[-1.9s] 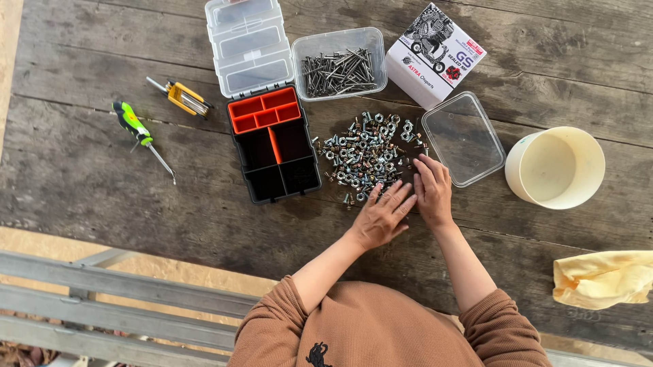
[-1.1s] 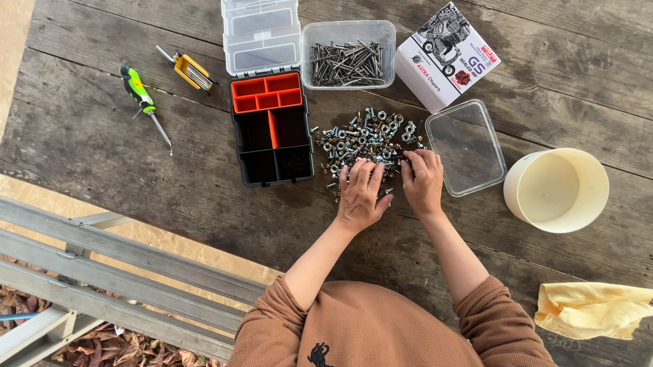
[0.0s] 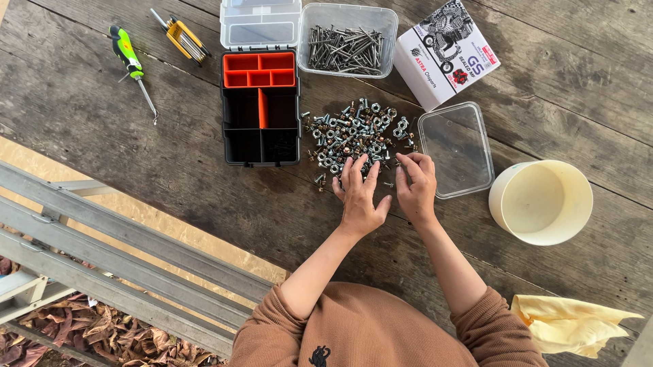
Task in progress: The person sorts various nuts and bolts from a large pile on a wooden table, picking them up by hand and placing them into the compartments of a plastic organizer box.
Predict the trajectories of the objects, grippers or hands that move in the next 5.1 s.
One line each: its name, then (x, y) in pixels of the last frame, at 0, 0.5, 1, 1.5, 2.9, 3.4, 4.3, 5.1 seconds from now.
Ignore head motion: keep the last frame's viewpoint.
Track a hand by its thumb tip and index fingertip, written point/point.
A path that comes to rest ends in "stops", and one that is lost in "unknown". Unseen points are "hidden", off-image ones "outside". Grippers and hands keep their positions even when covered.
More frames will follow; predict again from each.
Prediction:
pile of nuts and bolts: (354, 141) (356, 142) (356, 142) (356, 142) (356, 142) (356, 142) (371, 140) (365, 140)
thin black screw: hidden hidden (358, 153) (318, 151) (286, 141) hidden hidden hidden
left hand: (390, 199)/(377, 164) (380, 201)/(369, 163) (348, 196)/(338, 157) (313, 196)/(300, 155) (270, 181)/(266, 144) (313, 200)/(320, 177) (363, 186)/(360, 147) (371, 212)/(373, 174)
right hand: (400, 169)/(398, 156) (394, 173)/(391, 157) (364, 169)/(361, 151) (327, 166)/(321, 150) (296, 153)/(292, 140) (355, 182)/(356, 169) (393, 173)/(396, 166) (397, 163)/(399, 157)

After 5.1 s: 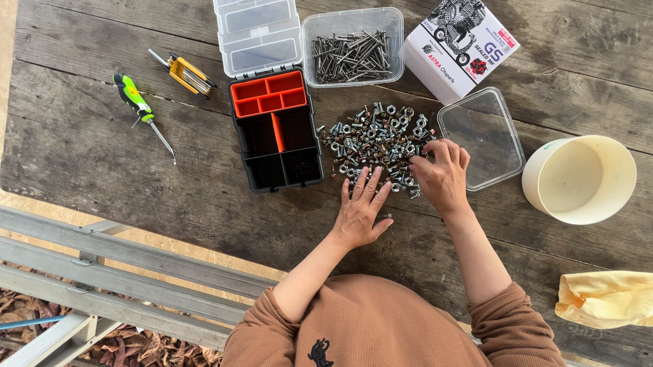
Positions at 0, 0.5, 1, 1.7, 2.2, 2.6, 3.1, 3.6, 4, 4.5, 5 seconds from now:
thin black screw: hidden (409, 162) (379, 163) (311, 165) (283, 167) (283, 169) hidden hidden hidden hidden hidden
left hand: (391, 221)/(389, 182) (389, 206)/(381, 171) (376, 212)/(361, 164) (315, 213)/(288, 168) (290, 210)/(266, 169) (287, 214)/(265, 171) (302, 221)/(293, 178) (360, 211)/(355, 169) (381, 195)/(365, 147) (385, 212)/(391, 177) (406, 193)/(405, 151)
right hand: (412, 169)/(413, 163) (414, 164)/(417, 161) (382, 167)/(383, 160) (326, 175)/(318, 164) (298, 177)/(290, 165) (297, 178)/(290, 166) (341, 178)/(337, 170) (366, 187)/(373, 162) (396, 185)/(418, 159) (406, 190)/(427, 163) (403, 185)/(418, 161)

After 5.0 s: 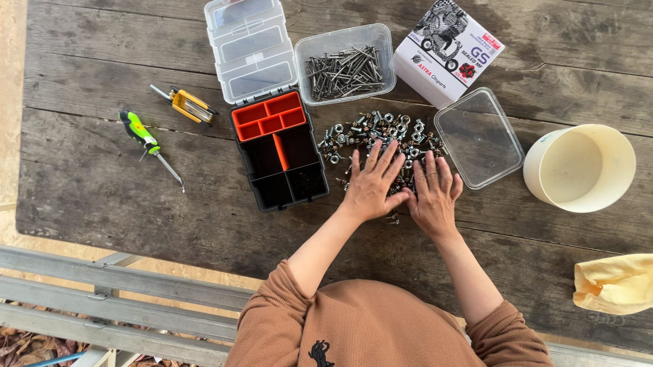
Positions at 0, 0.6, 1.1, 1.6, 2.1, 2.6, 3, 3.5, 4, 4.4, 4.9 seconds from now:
thin black screw: hidden hidden hidden (406, 156) (379, 170) (371, 167) (335, 176) (280, 189) hidden hidden hidden
left hand: (409, 195)/(403, 154) (396, 199)/(387, 163) (397, 204)/(386, 170) (402, 197)/(390, 164) (387, 214)/(368, 169) (372, 222)/(352, 174) (344, 233)/(322, 185) (298, 233)/(271, 193) (306, 232)/(285, 192) (352, 237)/(351, 207) (364, 212)/(360, 180)
right hand: (404, 188)/(417, 162) (429, 153)/(430, 144) (429, 149)/(429, 149) (411, 159)/(413, 154) (390, 175)/(387, 167) (380, 178)/(379, 165) (350, 189)/(344, 174) (300, 199)/(289, 185) (323, 191)/(317, 179) (371, 202)/(370, 181) (398, 192)/(408, 167)

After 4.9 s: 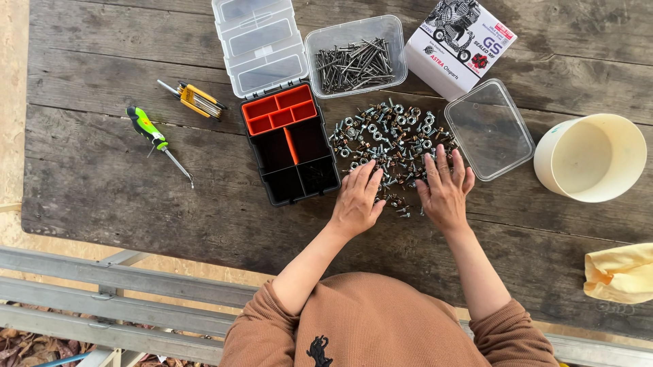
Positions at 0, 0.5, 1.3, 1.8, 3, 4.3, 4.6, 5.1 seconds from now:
clear plastic lid: (490, 129) (490, 129) (479, 135) (509, 138) (501, 135) stops
pile of nuts and bolts: (393, 149) (391, 145) (392, 143) (400, 151) stops
thin black screw: hidden hidden hidden hidden (456, 127) (388, 152) (347, 165) (306, 178)
left hand: (383, 202)/(380, 169) (392, 186)/(384, 149) (410, 200)/(405, 162) (397, 170)/(375, 134) (401, 195)/(401, 173) (390, 207)/(366, 158) (354, 218)/(326, 173) (317, 224)/(290, 184)
right hand: (416, 181)/(427, 155) (418, 179)/(427, 152) (424, 176)/(432, 152) (459, 155)/(464, 139) (461, 130)/(464, 125) (396, 167)/(393, 148) (360, 187)/(353, 161) (324, 196)/(315, 171)

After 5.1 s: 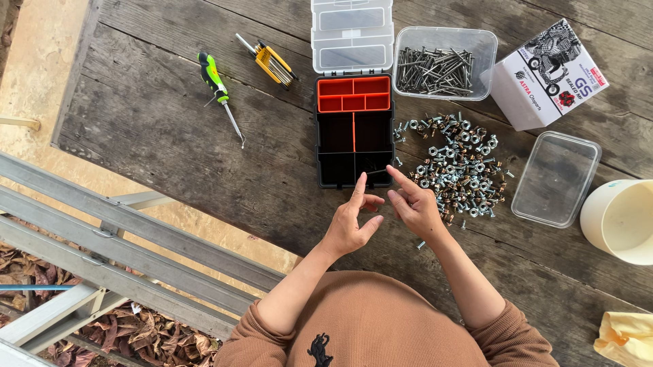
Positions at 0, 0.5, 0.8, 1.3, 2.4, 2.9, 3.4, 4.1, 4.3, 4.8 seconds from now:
thin black screw: hidden hidden hidden hidden hidden (475, 183) (432, 171) (369, 168) hidden hidden
left hand: (381, 220)/(364, 173) (393, 223)/(390, 180) (435, 230)/(445, 201) (453, 218)/(458, 177) (464, 219)/(472, 184) (471, 226)/(472, 176) (433, 231)/(413, 175) (377, 216)/(353, 167) (389, 221)/(383, 180) (428, 221)/(433, 180)
right hand: (391, 194)/(389, 167) (421, 189)/(424, 167) (469, 203)/(472, 189) (475, 214)/(486, 194) (510, 182)/(515, 179) (478, 184)/(482, 182) (441, 187)/(445, 171) (393, 184)/(386, 163) (416, 185)/(414, 167) (463, 208)/(475, 187)

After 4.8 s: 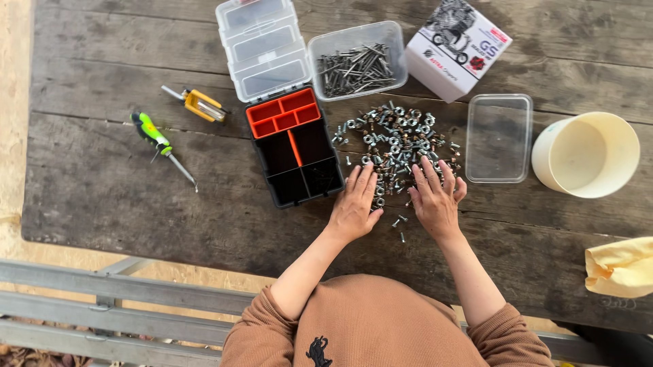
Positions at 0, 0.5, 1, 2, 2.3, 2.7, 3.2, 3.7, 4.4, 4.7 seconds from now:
thin black screw: hidden hidden hidden hidden hidden hidden hidden hidden (335, 174) (305, 182)
left hand: (381, 211)/(373, 173) (392, 199)/(387, 162) (407, 206)/(408, 168) (401, 182)/(393, 150) (410, 164)/(399, 129) (402, 184)/(389, 152) (396, 199)/(386, 166) (391, 196)/(376, 163) (338, 218)/(326, 182) (307, 222)/(293, 187)
right hand: (411, 190)/(415, 167) (435, 178)/(446, 154) (412, 200)/(415, 176) (446, 151)/(442, 130) (413, 147)/(411, 127) (419, 144)/(423, 125) (384, 139)/(383, 129) (380, 139)/(382, 133) (343, 173)/(342, 167) (320, 189)/(312, 177)

